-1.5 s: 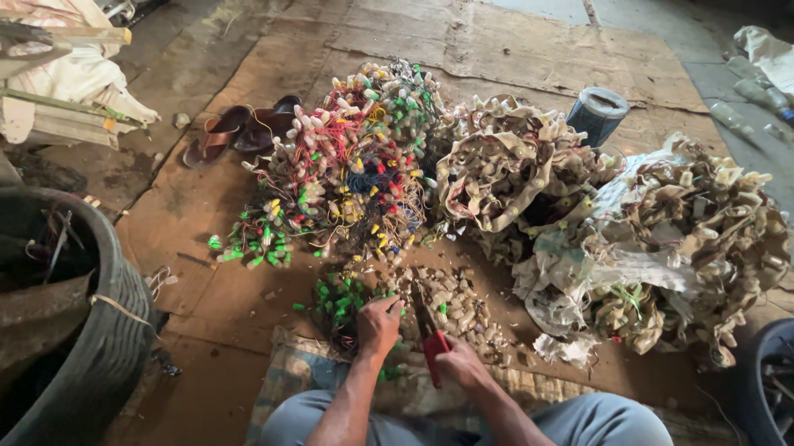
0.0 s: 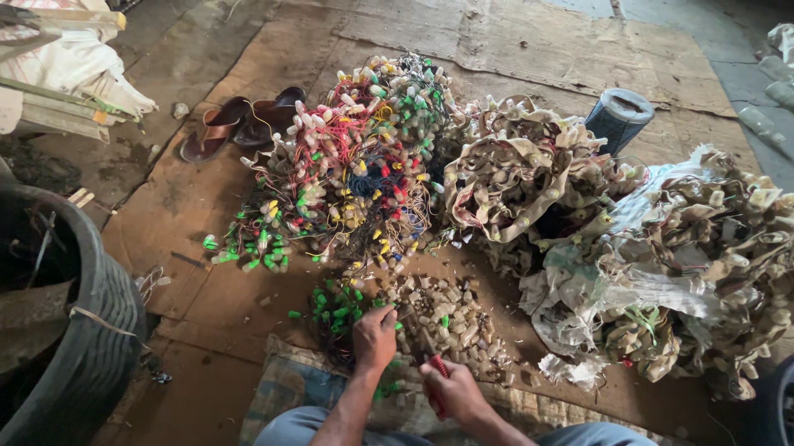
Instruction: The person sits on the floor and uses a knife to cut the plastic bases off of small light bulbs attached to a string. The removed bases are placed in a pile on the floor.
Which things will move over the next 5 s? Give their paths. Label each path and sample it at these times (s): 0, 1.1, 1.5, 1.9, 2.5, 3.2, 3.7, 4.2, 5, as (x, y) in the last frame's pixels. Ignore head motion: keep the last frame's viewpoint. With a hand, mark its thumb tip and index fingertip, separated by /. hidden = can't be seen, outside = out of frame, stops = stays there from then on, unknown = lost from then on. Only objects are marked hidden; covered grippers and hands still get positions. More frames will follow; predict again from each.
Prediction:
red-handled cutting pliers: (433, 363) (440, 376) (442, 380) (442, 380) (442, 380) (442, 380) (442, 380) (442, 380) (438, 357)
string of small green light bulbs: (350, 316) (357, 314) (366, 313) (360, 310) stops
left hand: (395, 312)/(391, 306) (393, 340)/(399, 325) (408, 340)/(414, 324) (406, 337)/(408, 335) (406, 337)/(408, 335) (407, 338)/(409, 329) (402, 338)/(406, 330) (414, 337)/(416, 323) (410, 318)/(407, 315)
right hand: (426, 365)/(429, 380) (437, 354)/(448, 331) (424, 328)/(418, 328) (424, 332)/(419, 321) (425, 331)/(420, 323) (423, 329)/(418, 330) (421, 331)/(419, 332) (429, 324)/(430, 323) (434, 366)/(440, 375)

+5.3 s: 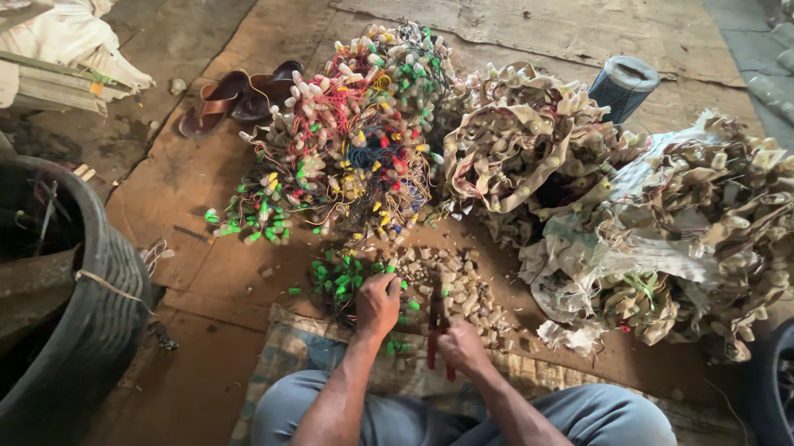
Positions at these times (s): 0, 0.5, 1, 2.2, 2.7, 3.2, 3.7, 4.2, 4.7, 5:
red-handled cutting pliers: (438, 323) (424, 324) (422, 324) (438, 318) (446, 324) (465, 331) stops
left hand: (399, 280)/(396, 278) (395, 281)/(391, 275) (393, 281)/(391, 277) (386, 274)/(384, 273) (387, 273)/(381, 268) (381, 274)/(382, 273) (364, 268)/(367, 268) (416, 305)/(416, 292) (413, 297)/(409, 296) (414, 297)/(409, 296)
right hand: (439, 337)/(428, 335) (434, 347)/(429, 319) (429, 347)/(427, 333) (428, 325)/(428, 332) (443, 327)/(445, 326) (383, 318)/(392, 311) (401, 300)/(407, 290) (428, 284)/(426, 298) (426, 289)/(423, 294) (430, 290)/(426, 290)

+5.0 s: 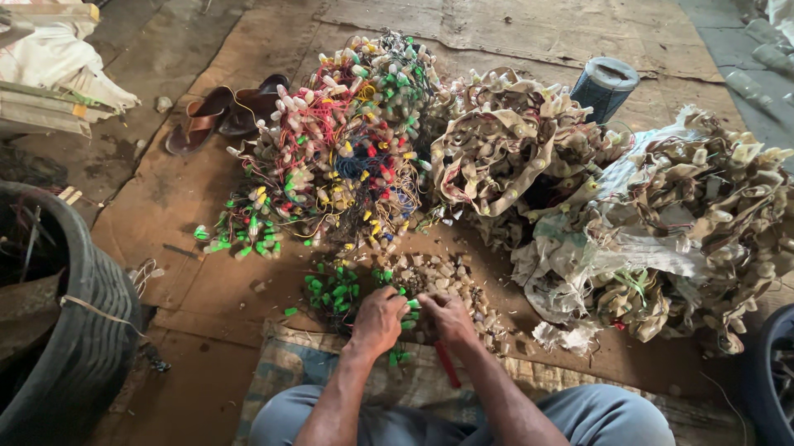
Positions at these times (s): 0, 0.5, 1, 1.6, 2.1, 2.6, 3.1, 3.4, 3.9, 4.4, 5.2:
red-handled cutting pliers: (443, 357) (443, 357) (443, 357) (443, 357) (443, 357) (436, 344) (432, 344) (429, 326) (425, 331) (430, 330) (442, 333)
left hand: (406, 308)/(401, 307) (405, 306)/(401, 303) (397, 309)/(400, 300) (400, 306)/(399, 295) (414, 312)/(411, 305) (406, 299)/(400, 306) (400, 300)/(400, 295) (398, 297)/(397, 297) (393, 298)/(392, 299) (387, 302)/(389, 303) (389, 294)/(388, 292)
right hand: (422, 300)/(417, 300) (436, 305)/(434, 296) (417, 302)/(412, 296) (421, 297)/(417, 300) (425, 293)/(419, 304) (439, 328)/(451, 323) (439, 359)/(445, 365) (442, 341)/(439, 346) (431, 361)/(435, 360) (429, 359)/(441, 357) (431, 338)/(438, 361)

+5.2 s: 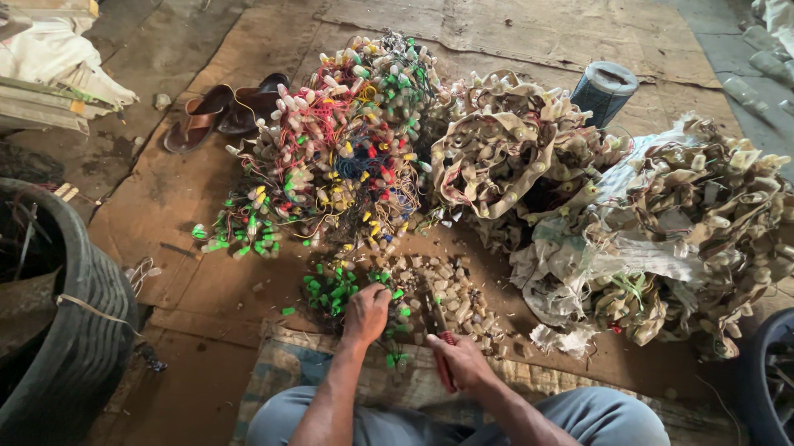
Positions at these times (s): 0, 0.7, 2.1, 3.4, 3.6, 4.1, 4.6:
red-handled cutting pliers: (440, 334) (441, 336) (445, 354) stops
left hand: (386, 294)/(386, 292) (377, 311)/(377, 300) (392, 315)/(384, 293) (395, 315)/(397, 311) (398, 314)/(396, 310) (391, 318)/(396, 295) (403, 320)/(399, 313)
right hand: (428, 338)/(435, 361) (437, 353)/(442, 359) (398, 334)/(398, 309) (417, 310)/(415, 306) (432, 306)/(425, 290) (417, 308)/(413, 299) (410, 310)/(409, 306)

